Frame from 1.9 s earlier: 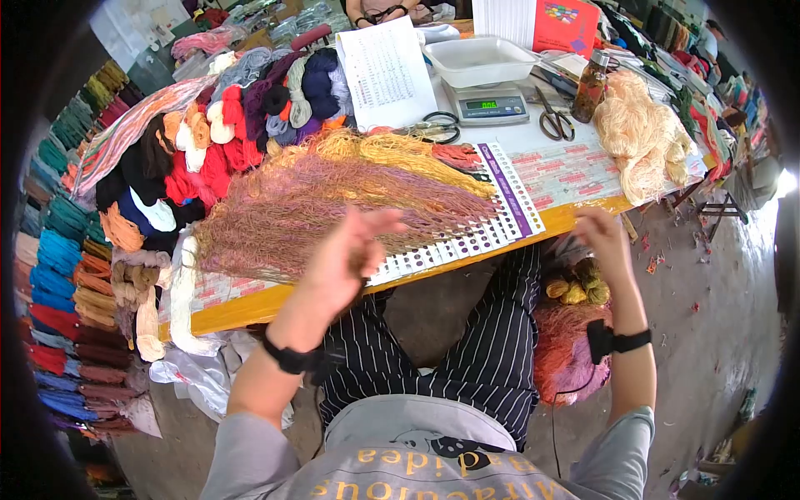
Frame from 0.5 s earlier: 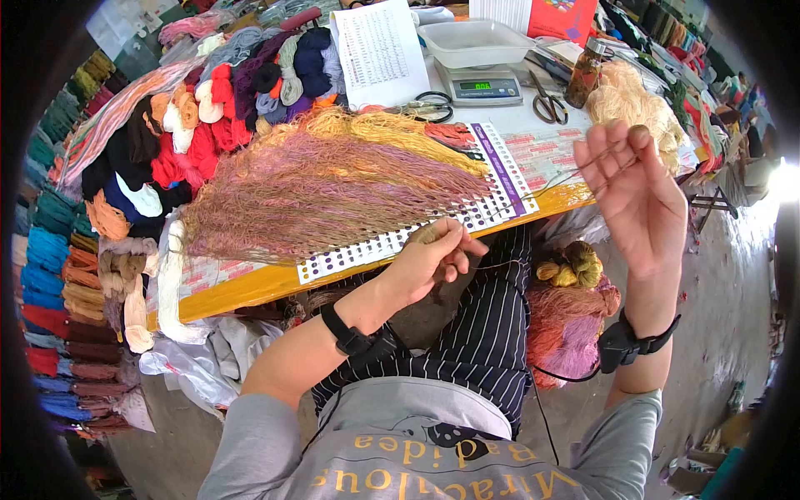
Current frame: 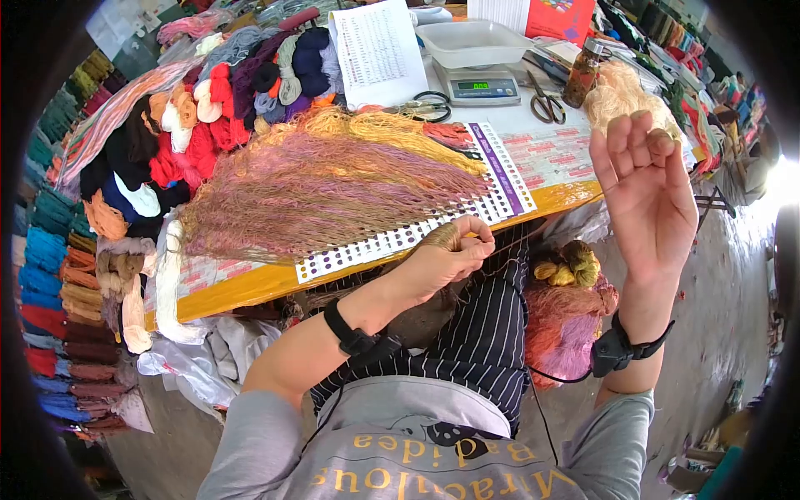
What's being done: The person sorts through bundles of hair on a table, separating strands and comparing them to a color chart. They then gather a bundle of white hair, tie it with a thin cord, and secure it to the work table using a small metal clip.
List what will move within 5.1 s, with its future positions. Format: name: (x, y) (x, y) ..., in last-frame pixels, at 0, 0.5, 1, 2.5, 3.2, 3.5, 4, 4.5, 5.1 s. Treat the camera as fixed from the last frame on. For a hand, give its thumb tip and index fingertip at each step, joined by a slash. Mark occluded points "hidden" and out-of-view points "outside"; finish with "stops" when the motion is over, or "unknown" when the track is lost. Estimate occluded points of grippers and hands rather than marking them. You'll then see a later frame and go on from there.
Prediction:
brown thread bundle: (440, 239) (425, 215) (454, 237) (435, 225) (305, 226) (414, 209) (434, 231) (331, 271) (320, 222)
left hand: (491, 247)/(490, 245) (452, 204)/(463, 199) (469, 198)/(476, 207) (458, 163)/(470, 153) (281, 138)/(286, 141) (446, 193)/(469, 190) (433, 174)/(475, 190) (289, 190)/(316, 217) (303, 167)/(347, 173)
right hand: (681, 156)/(672, 146) (557, 187)/(551, 186) (492, 202)/(492, 206) (491, 202)/(493, 208) (494, 199)/(491, 208) (447, 224)/(443, 219) (489, 213)/(478, 219) (627, 195)/(616, 185) (613, 191)/(609, 185)

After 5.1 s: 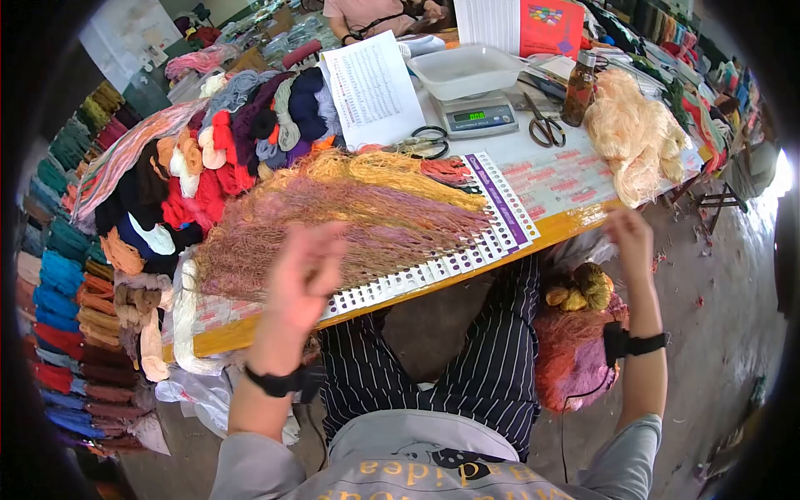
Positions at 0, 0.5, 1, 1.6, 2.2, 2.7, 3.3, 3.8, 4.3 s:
brown thread bundle: (312, 278) (461, 268) (467, 249) (458, 260) (314, 262) (444, 276) (443, 280) (444, 280) (432, 276)
left hand: (293, 226)/(336, 229) (467, 223)/(485, 236) (493, 236)/(496, 240) (494, 243)/(500, 233) (287, 180)/(295, 192) (451, 224)/(489, 238) (439, 226)/(472, 235) (448, 232)/(479, 242) (429, 226)/(466, 237)
right hand: (613, 216)/(609, 210) (501, 235)/(503, 239) (500, 234)/(502, 237) (501, 236)/(500, 238) (503, 233)/(502, 242) (468, 260)/(463, 264) (471, 269)/(463, 272) (480, 262)/(473, 264) (488, 274)/(478, 276)

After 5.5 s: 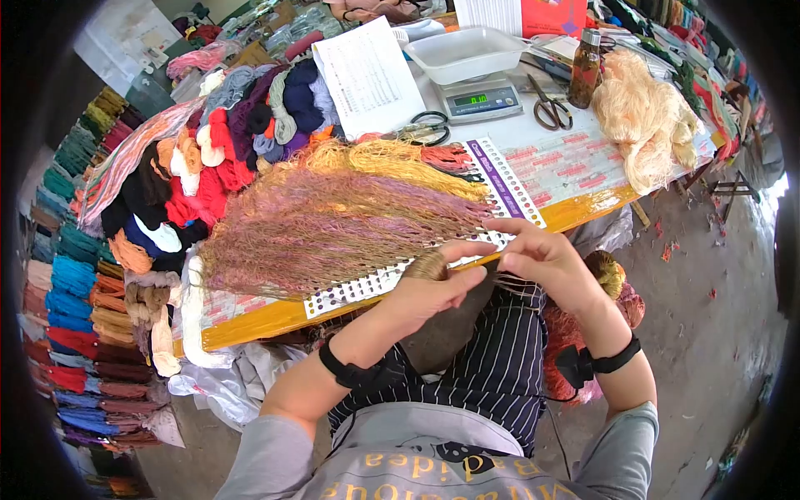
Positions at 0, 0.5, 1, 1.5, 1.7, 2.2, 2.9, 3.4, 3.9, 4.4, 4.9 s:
brown thread bundle: (428, 267) (392, 273) (397, 280) (374, 279) (399, 285) (411, 291) (416, 300) (431, 304) (437, 294) (422, 294) (429, 303)
left hand: (481, 265)/(493, 261) (438, 271)/(442, 281) (450, 283)/(456, 294) (427, 277)/(435, 290) (462, 291)/(470, 302) (470, 297)/(486, 295) (466, 305)/(477, 292) (483, 317)/(489, 296) (493, 299)/(494, 291) (472, 290)/(475, 294) (463, 304)/(458, 308)
right hand: (506, 262)/(502, 265) (614, 226)/(602, 241) (660, 210)/(646, 220) (624, 256)/(624, 256) (570, 268)/(564, 250) (614, 222)/(592, 237) (672, 168)/(636, 178) (625, 174)/(583, 195) (618, 186)/(571, 208) (656, 182)/(620, 202) (765, 157)/(752, 171)

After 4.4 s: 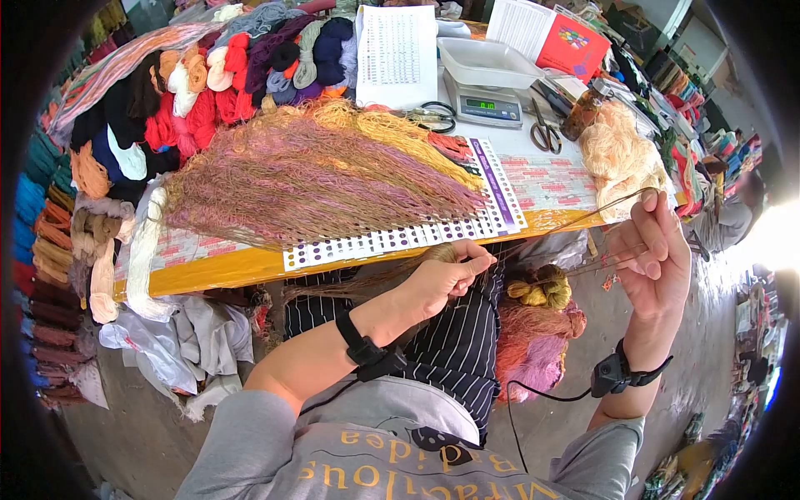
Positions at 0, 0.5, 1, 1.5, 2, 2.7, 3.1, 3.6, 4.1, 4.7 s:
brown thread bundle: (438, 256) (413, 275) (408, 286) (410, 287) (459, 237) (482, 232) (468, 237) (470, 222) (454, 232) (445, 222)
left hand: (487, 259)/(487, 263) (446, 280)/(441, 284) (435, 291)/(429, 295) (449, 283)/(458, 299) (472, 187)/(496, 198) (518, 239)/(523, 251) (483, 201)/(491, 209) (499, 213)/(502, 215) (483, 191)/(486, 192) (460, 179)/(464, 183)
right hand: (664, 194)/(650, 197) (725, 198)/(717, 199) (763, 224)/(760, 223) (707, 239)/(696, 235) (570, 205)/(565, 210) (595, 195)/(589, 198) (512, 210)/(510, 207) (508, 214)/(507, 215) (503, 219)/(504, 219) (504, 213)/(500, 217)

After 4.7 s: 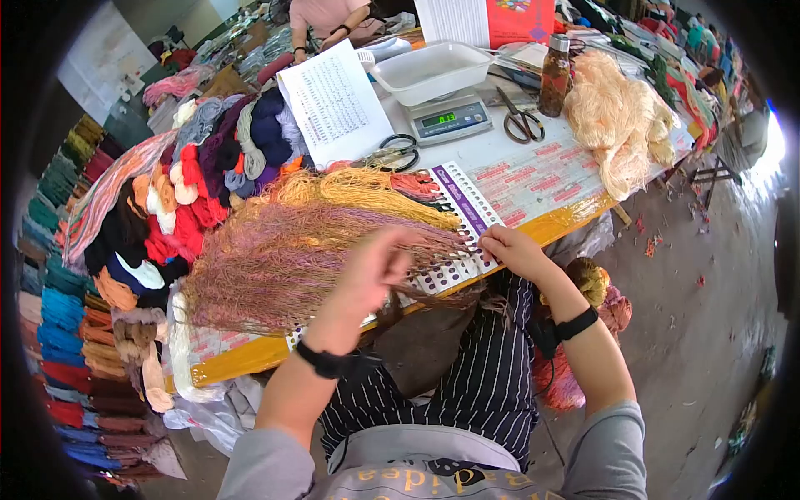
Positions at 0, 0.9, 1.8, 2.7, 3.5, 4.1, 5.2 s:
brown thread bundle: (400, 290) (292, 324) (308, 382) (349, 370) (691, 448) (619, 350) hidden
left hand: (404, 237)/(411, 241) (335, 333)/(354, 257) (272, 450)/(282, 410) (269, 396)/(291, 380) (400, 325)/(420, 323) (311, 295)/(324, 293) (194, 296)/(194, 297)
right hand: (485, 243)/(484, 247) (371, 343)/(348, 355) (381, 410)/(378, 400) (430, 387)/(437, 349) unknown

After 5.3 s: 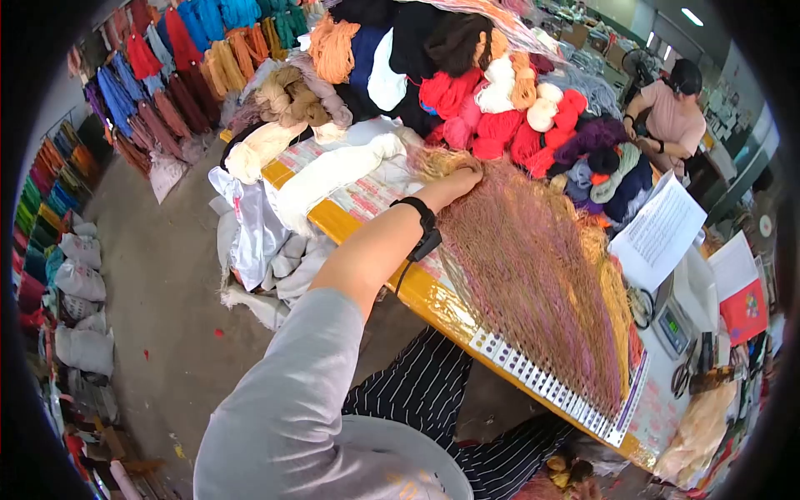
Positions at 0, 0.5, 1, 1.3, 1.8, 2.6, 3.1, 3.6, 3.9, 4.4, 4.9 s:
white thread skein: (332, 171) (373, 151) (355, 148) (333, 143) (527, 418) (547, 428) (522, 428) (544, 423) (550, 431) (549, 433) (527, 439)
left hand: (473, 169)/(472, 171) (383, 145)/(373, 139) unknown
right hand: (608, 461)/(607, 457) (591, 463)/(590, 459) unknown

